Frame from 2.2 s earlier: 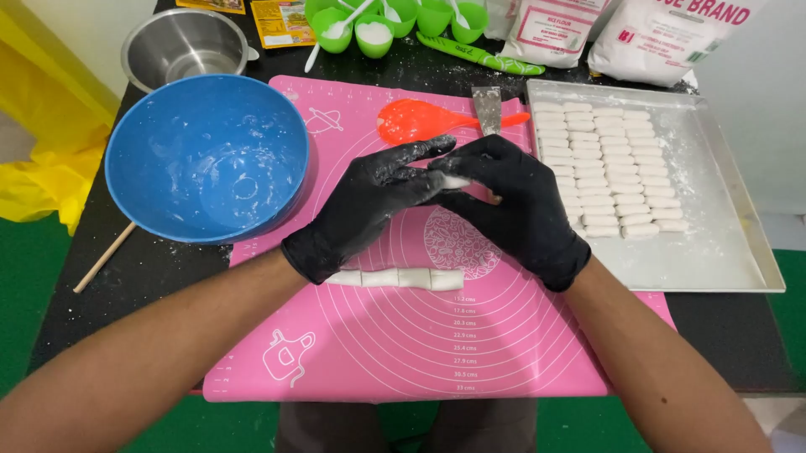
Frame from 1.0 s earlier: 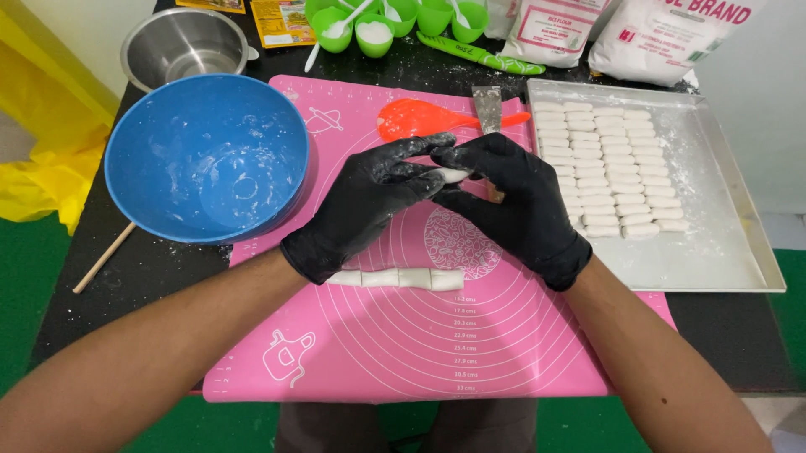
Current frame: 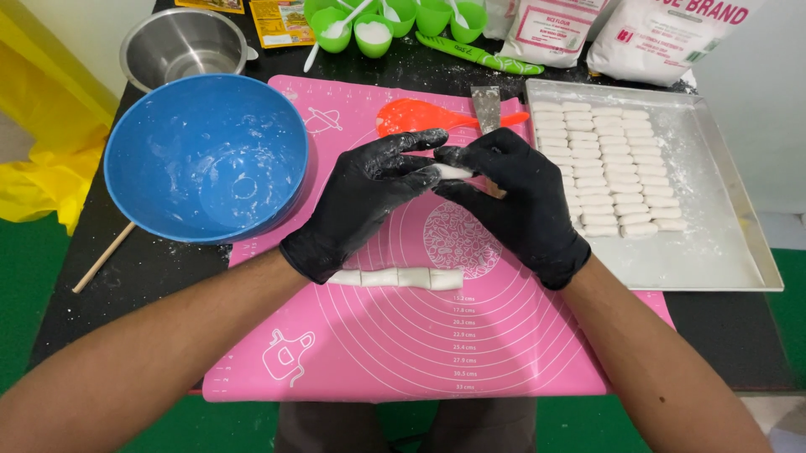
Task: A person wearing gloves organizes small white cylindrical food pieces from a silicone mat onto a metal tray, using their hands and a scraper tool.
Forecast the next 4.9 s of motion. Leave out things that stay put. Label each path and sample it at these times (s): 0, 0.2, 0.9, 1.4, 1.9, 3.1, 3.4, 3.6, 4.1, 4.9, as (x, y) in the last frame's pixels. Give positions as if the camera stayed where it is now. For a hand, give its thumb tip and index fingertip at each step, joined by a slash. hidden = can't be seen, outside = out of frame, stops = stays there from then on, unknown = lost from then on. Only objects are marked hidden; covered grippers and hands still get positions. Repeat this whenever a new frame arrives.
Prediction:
left hand: (445, 168)/(442, 131) (442, 168)/(441, 139) (443, 168)/(443, 137) (436, 162)/(441, 131) (439, 170)/(436, 133) (440, 171)/(438, 133) (444, 176)/(444, 137) (443, 171)/(444, 133) (441, 174)/(440, 137) (428, 163)/(437, 136)

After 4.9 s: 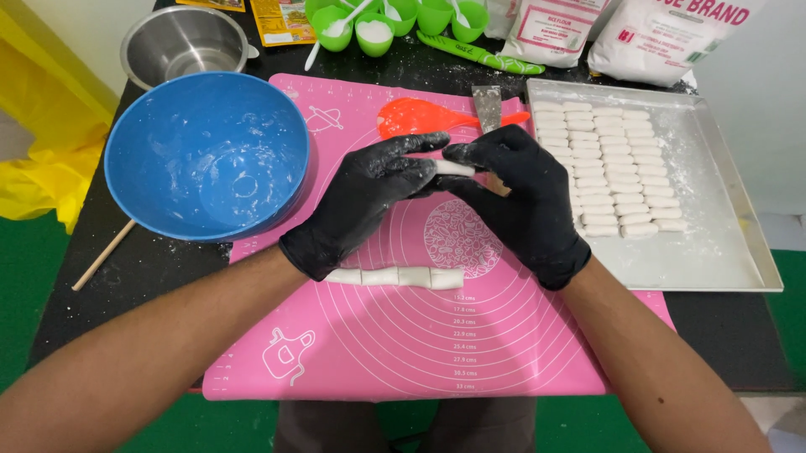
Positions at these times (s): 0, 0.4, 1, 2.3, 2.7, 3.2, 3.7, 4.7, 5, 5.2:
small white dough cylinder: (452, 167) (437, 153) (423, 147) (416, 150) (416, 151) (414, 151) (419, 156) (440, 172) (441, 179) (447, 169)
left hand: (428, 162)/(438, 134) (419, 148)/(426, 125) (428, 151)/(424, 128) (429, 157)/(419, 131) (427, 148)/(422, 127) (428, 150)/(420, 130) (429, 151)/(425, 135) (431, 157)/(431, 126) (434, 155)/(437, 131) (433, 151)/(438, 129)
right hand: (444, 184)/(455, 149) (447, 172)/(459, 140) (447, 171)/(460, 146) (449, 175)/(452, 151) (449, 173)/(452, 147) (442, 179)/(447, 151) (443, 183)/(442, 152) (441, 182)/(448, 151) (434, 191)/(443, 161) (437, 182)/(453, 154)

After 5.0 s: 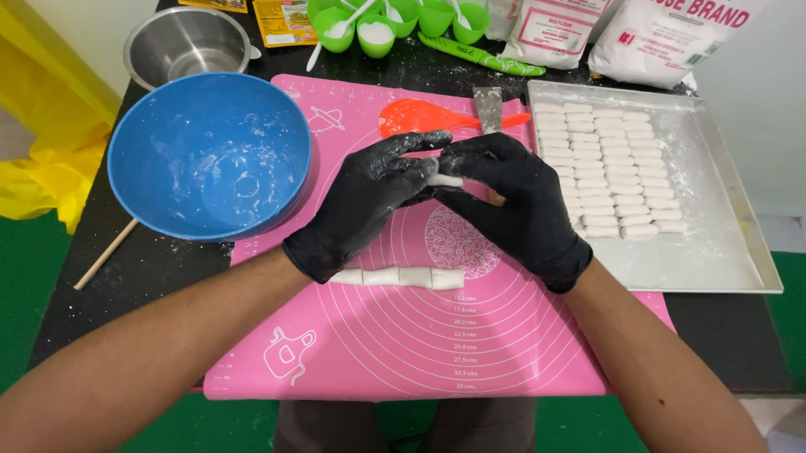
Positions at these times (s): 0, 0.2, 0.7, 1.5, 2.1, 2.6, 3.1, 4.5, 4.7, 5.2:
left hand: (436, 156)/(440, 132) (436, 152)/(440, 130) (436, 164)/(444, 140) (441, 172)/(438, 136) (446, 167)/(443, 130) (428, 162)/(434, 137) (442, 174)/(439, 130) (435, 166)/(437, 137) stops

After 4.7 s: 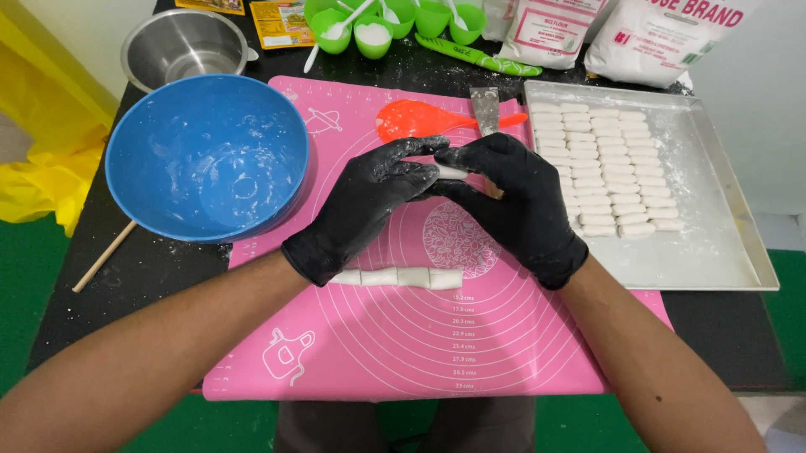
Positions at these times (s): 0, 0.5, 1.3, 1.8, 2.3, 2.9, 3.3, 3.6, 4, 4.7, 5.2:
left hand: (432, 169)/(430, 138) (435, 168)/(434, 136) (432, 155)/(433, 121) (437, 166)/(447, 147) (430, 155)/(428, 132) (436, 160)/(429, 124) (436, 165)/(434, 130) (431, 159)/(428, 127) (442, 171)/(427, 123) (439, 174)/(425, 122) (441, 174)/(419, 114)

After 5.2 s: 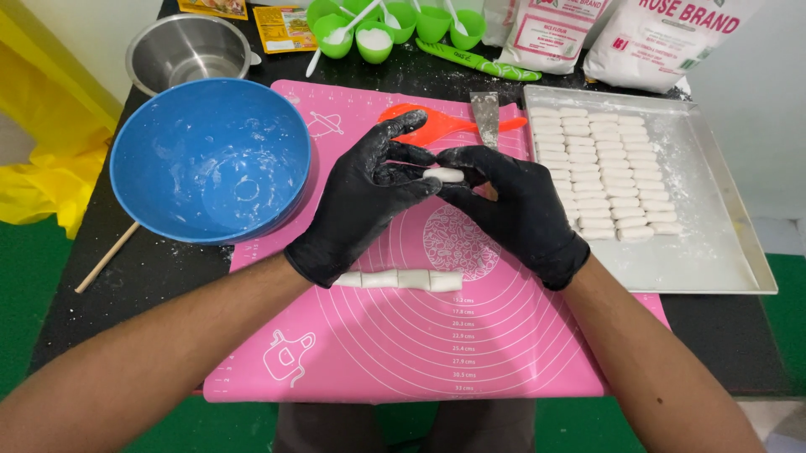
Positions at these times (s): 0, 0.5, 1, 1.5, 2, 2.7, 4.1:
left hand: (441, 178)/(420, 118) (435, 175)/(425, 131) (432, 165)/(431, 138) (437, 162)/(432, 140) (431, 155)/(434, 146) (431, 170)/(443, 150) (443, 176)/(433, 134)

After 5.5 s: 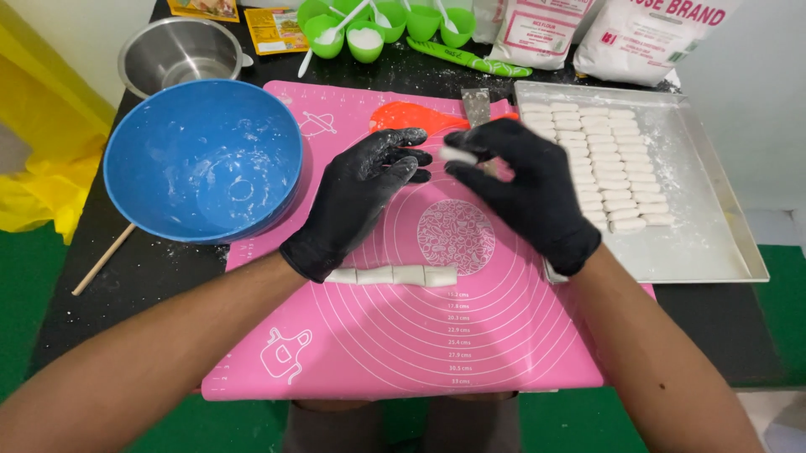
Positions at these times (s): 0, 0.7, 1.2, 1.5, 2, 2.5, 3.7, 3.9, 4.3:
small white dough cylinder: (458, 156) (599, 206) (592, 233) (588, 239) (572, 246) hidden hidden hidden hidden
metal scraper with wooden handle: (481, 136) (481, 136) (481, 136) (481, 136) (481, 136) (473, 146) (458, 173) (453, 183) (450, 184)
left hand: (421, 159)/(422, 130) (426, 170)/(435, 143) (422, 164)/(430, 141) (422, 162)/(428, 144) (422, 162)/(428, 144) (405, 169)/(406, 135) (410, 176)/(421, 145) (422, 181)/(426, 151) (421, 191)/(428, 155)
right hand: (447, 168)/(461, 142) (581, 219)/(592, 192) (584, 244)/(586, 224) (590, 249)/(587, 235) (568, 232)/(559, 216) (501, 137)/(473, 124) (459, 164)/(452, 145) (451, 180)/(442, 147) (446, 183)/(440, 152)

